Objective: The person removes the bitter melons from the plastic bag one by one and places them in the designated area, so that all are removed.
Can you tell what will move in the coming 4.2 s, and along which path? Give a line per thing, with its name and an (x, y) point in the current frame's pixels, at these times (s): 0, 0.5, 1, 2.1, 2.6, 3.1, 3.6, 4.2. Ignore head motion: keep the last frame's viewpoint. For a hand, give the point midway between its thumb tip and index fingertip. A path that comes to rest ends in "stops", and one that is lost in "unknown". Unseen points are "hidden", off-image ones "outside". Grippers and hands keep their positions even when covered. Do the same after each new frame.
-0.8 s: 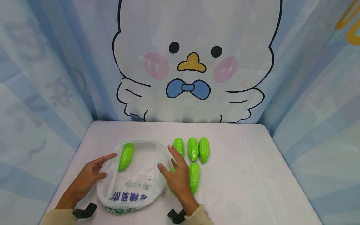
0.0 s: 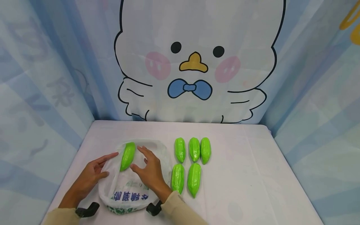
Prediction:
green bitter melon: (128, 156) (128, 156) (131, 156) (135, 158) (140, 160) (160, 164) (185, 168) (205, 175)
right hand: (136, 154) (131, 152) (131, 152) (136, 156) (142, 159) (161, 163) (187, 167) (207, 173)

